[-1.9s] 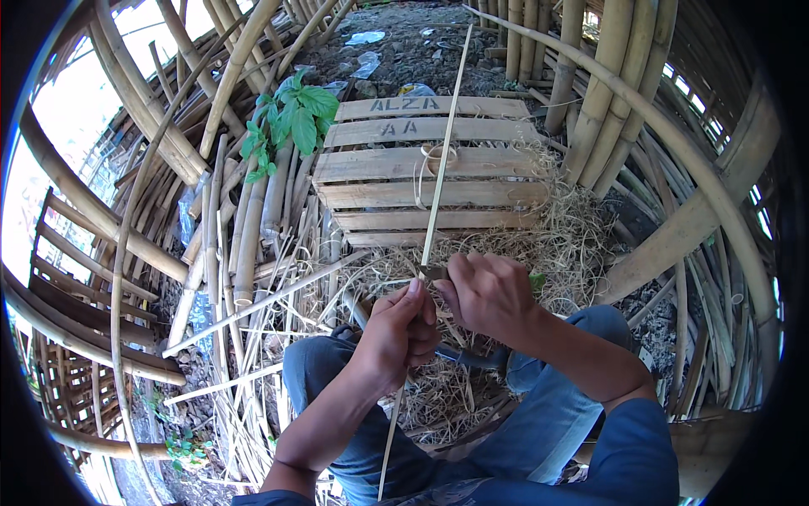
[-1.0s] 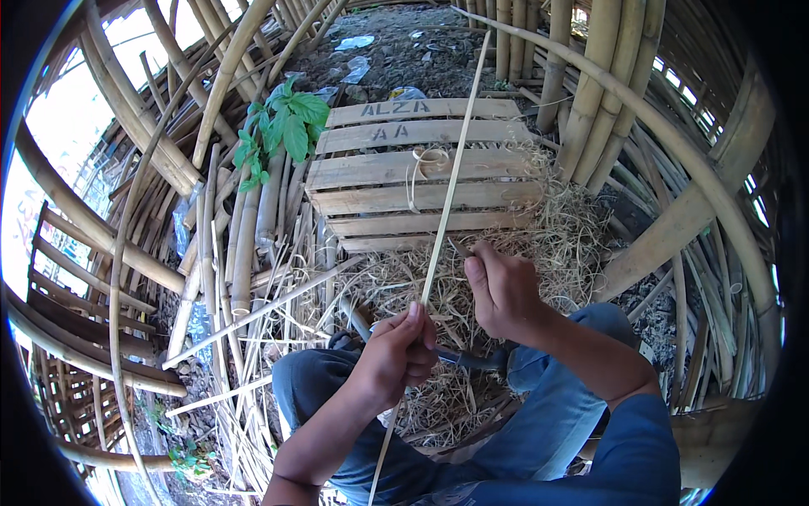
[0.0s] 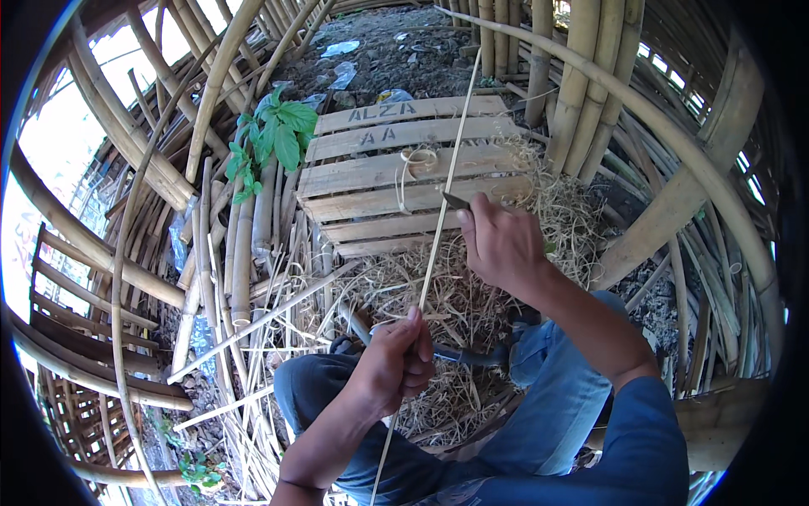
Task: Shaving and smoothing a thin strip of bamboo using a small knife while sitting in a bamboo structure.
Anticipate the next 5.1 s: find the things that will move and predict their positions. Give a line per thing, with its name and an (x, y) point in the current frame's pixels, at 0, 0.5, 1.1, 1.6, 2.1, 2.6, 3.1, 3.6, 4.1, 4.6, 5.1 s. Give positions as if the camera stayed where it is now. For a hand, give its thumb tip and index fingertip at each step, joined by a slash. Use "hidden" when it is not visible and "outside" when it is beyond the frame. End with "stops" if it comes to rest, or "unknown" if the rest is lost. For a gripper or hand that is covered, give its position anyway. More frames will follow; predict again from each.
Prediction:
long thin bamboo strip: (429, 273) (426, 268) (428, 271) (452, 271) (465, 271) (470, 275) (403, 279) (415, 280) (424, 287) stops
small knife with green handle: (460, 204) (429, 280) (451, 238) (505, 165) (547, 132) (566, 135) (448, 236) (416, 297) (420, 298) (421, 308) (427, 295)
left hand: (407, 306)/(419, 349) (408, 307)/(419, 350) (408, 319)/(416, 362) (414, 346)/(418, 389) (403, 372)/(405, 416) (393, 378)/(395, 418) (383, 336)/(388, 373) (401, 319)/(407, 365) (408, 328)/(409, 374) stops
right hand: (454, 226)/(470, 226) (438, 280)/(454, 277) (464, 228)/(471, 227) (512, 169)/(511, 171) (549, 140)/(547, 143) (568, 137)/(568, 151) (456, 235)/(468, 238) (428, 300)/(444, 290) (431, 295)/(450, 293) (430, 315)/(447, 309) (433, 301)/(454, 284)

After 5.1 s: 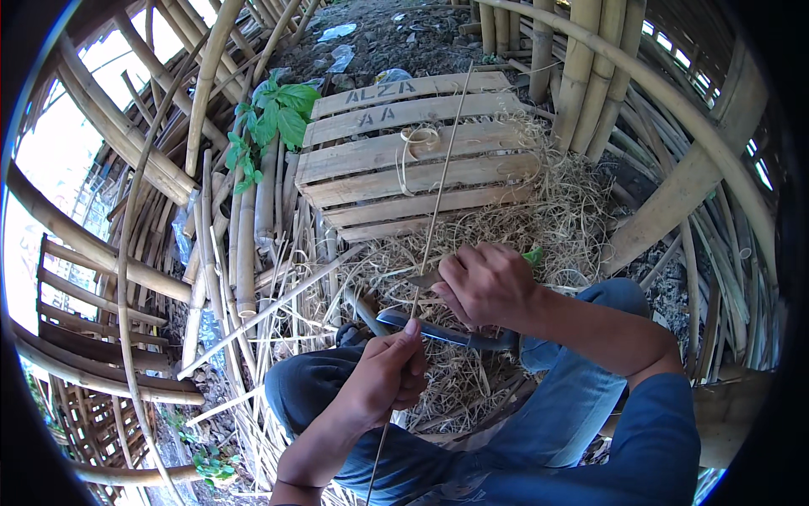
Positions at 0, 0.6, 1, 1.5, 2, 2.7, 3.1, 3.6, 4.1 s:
long thin bamboo strip: (422, 271) (432, 276) (441, 272) (456, 272) (475, 278) (416, 287) (432, 281) (432, 281) (453, 284)
small knife with green handle: (430, 281) (460, 211) (474, 191) (510, 153) (556, 128) (488, 228) (430, 300) (436, 282) (490, 184)
left hand: (409, 318)/(413, 366) (410, 325)/(415, 375) (416, 341)/(415, 389) (413, 376)/(407, 421) (408, 403)/(404, 438) (401, 363)/(425, 397) (416, 349)/(426, 381) (418, 349)/(420, 382) (421, 376)/(419, 405)
right hand: (436, 287)/(458, 269) (459, 229)/(479, 220) (483, 200)/(496, 195) (519, 160)/(528, 157) (559, 136)/(566, 139) (514, 186)/(523, 201) (440, 306)/(460, 297) (449, 281)/(470, 267) (498, 188)/(512, 181)

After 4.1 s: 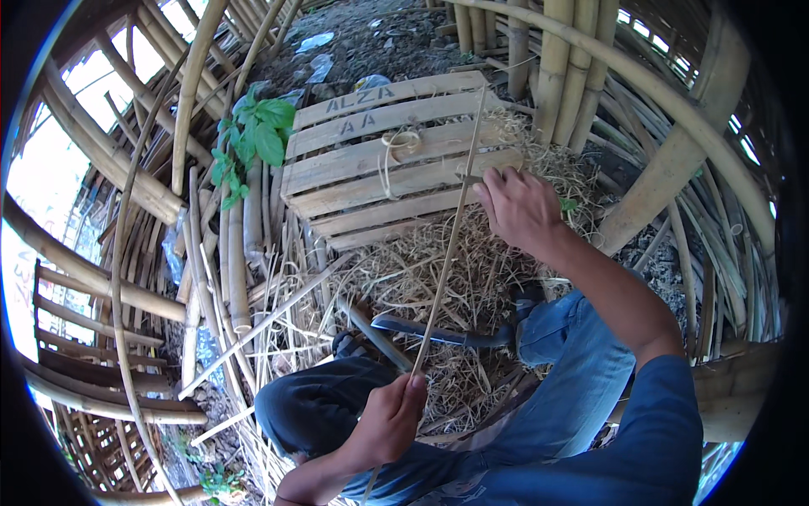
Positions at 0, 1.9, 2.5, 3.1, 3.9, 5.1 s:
long thin bamboo strip: (442, 283) (451, 283) (458, 280) (455, 279) (473, 285) (436, 278)
small knife with green handle: (473, 181) (439, 290) (448, 294) (464, 256) (512, 194) (454, 279)
left hand: (419, 377)/(419, 406) (424, 372)/(420, 386) (424, 385)/(417, 388) (421, 389)/(412, 395) (425, 403)/(416, 408) (416, 381)/(435, 388)
right hand: (482, 184)/(495, 176) (452, 284)/(464, 305) (454, 293)/(468, 313) (471, 257)/(485, 275) (515, 200)/(525, 219) (500, 204)/(510, 227)

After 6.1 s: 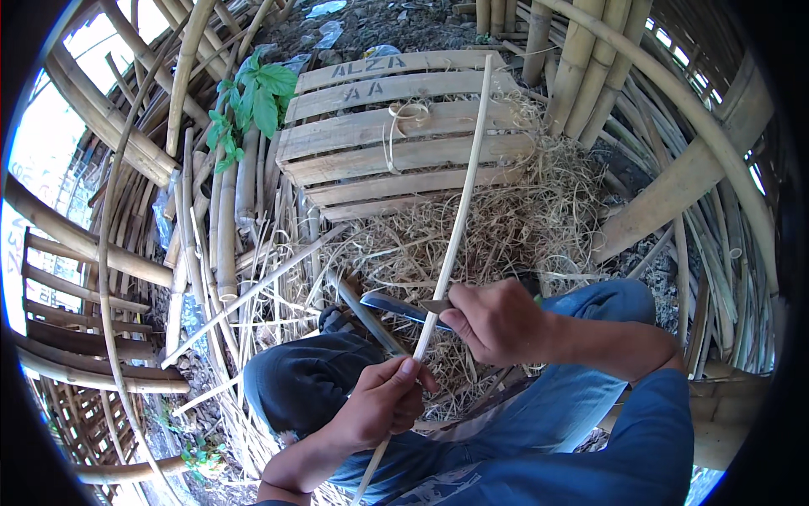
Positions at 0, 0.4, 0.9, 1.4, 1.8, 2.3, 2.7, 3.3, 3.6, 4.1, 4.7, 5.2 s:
long thin bamboo strip: (445, 273) (441, 268) (469, 273) (529, 279) (452, 262) (447, 261) (466, 271) (501, 273) (435, 268) (451, 273) (455, 277) (449, 270)
small knife with green handle: (441, 306) (448, 275) (511, 171) (616, 122) (476, 268) (448, 279) (504, 170) (576, 110) (544, 147) (464, 232) (476, 224) (461, 259)
left hand: (410, 358)/(432, 384) (405, 358)/(429, 385) (410, 384)/(433, 407) (420, 410)/(430, 429) (413, 365)/(434, 372) (414, 361)/(429, 379) (423, 373)/(436, 391) (429, 402)/(431, 417) (404, 374)/(414, 389) (420, 372)/(426, 387) (419, 375)/(428, 395) (417, 371)/(431, 391)
right hand: (446, 310)/(463, 304) (452, 290)/(475, 283) (518, 179)/(528, 187) (614, 119)/(608, 136) (487, 266)/(497, 261) (460, 281)/(483, 269) (501, 189)/(521, 194) (577, 119)/(588, 129) (561, 152)/(567, 158) (468, 243)/(487, 243) (477, 230)/(494, 236) (464, 260)/(481, 260)

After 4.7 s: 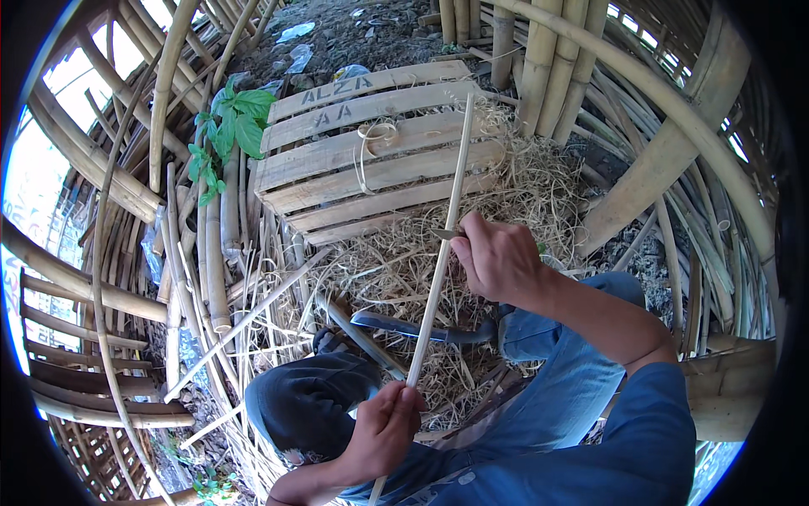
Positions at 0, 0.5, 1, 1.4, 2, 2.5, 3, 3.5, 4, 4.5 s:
long thin bamboo strip: (436, 288) (429, 283) (435, 282) (440, 280) (468, 282) (504, 283) (428, 282) (431, 288) (436, 283) (444, 285)
small knife with green handle: (451, 235) (439, 271) (452, 246) (469, 215) (523, 142) (579, 116) (445, 258) (462, 227) (482, 192) (497, 185)
left hand: (409, 387)/(421, 405) (407, 383)/(423, 401) (407, 390)/(425, 405) (410, 393)/(427, 408) (419, 414)/(433, 429) (422, 416)/(433, 433) (401, 392)/(412, 409) (400, 399)/(410, 418) stops
right hand: (452, 241)/(471, 245) (441, 272)/(459, 270) (454, 250)/(475, 248) (475, 215)/(493, 217) (528, 149)/(542, 153) (569, 116)/(579, 125) (458, 258)/(473, 259) (466, 230)/(489, 229) (487, 197)/(509, 197) (506, 187)/(523, 185)

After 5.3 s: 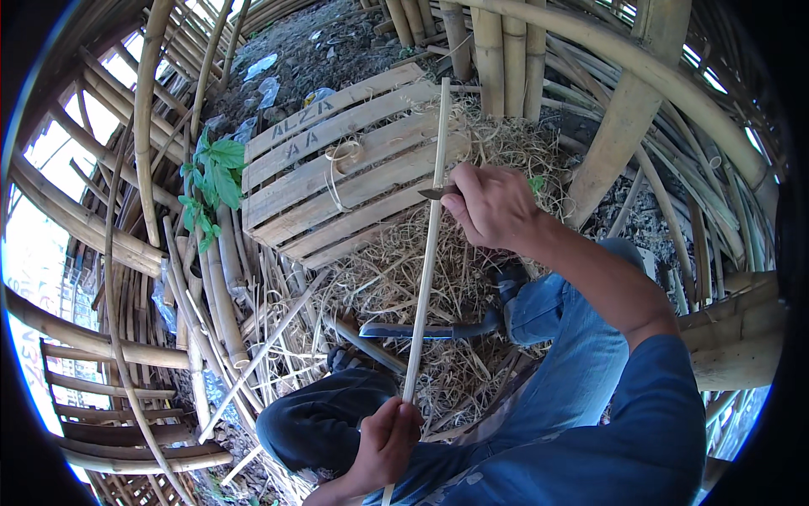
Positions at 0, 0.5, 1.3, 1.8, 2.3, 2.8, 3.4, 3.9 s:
long thin bamboo strip: (426, 286) (433, 291) (405, 291) (416, 285) (475, 212) (461, 205) (402, 194) (408, 193)
small knife with green handle: (439, 192) (460, 149) (447, 192) (437, 224) (515, 105) (500, 119) (408, 328) (408, 306)
left hand: (407, 404)/(417, 423) (405, 414)/(416, 430) (395, 401)/(410, 418) (414, 349)/(437, 353) (429, 358)/(442, 357) (428, 354)/(438, 352) (398, 338)/(412, 335) (403, 341)/(412, 337)
right hand: (445, 196)/(465, 187) (467, 155)/(486, 151) (535, 102)/(545, 116) (403, 222)/(405, 241) (495, 74)/(489, 89) (477, 82)/(478, 99) (413, 323)/(426, 334) (413, 308)/(428, 321)

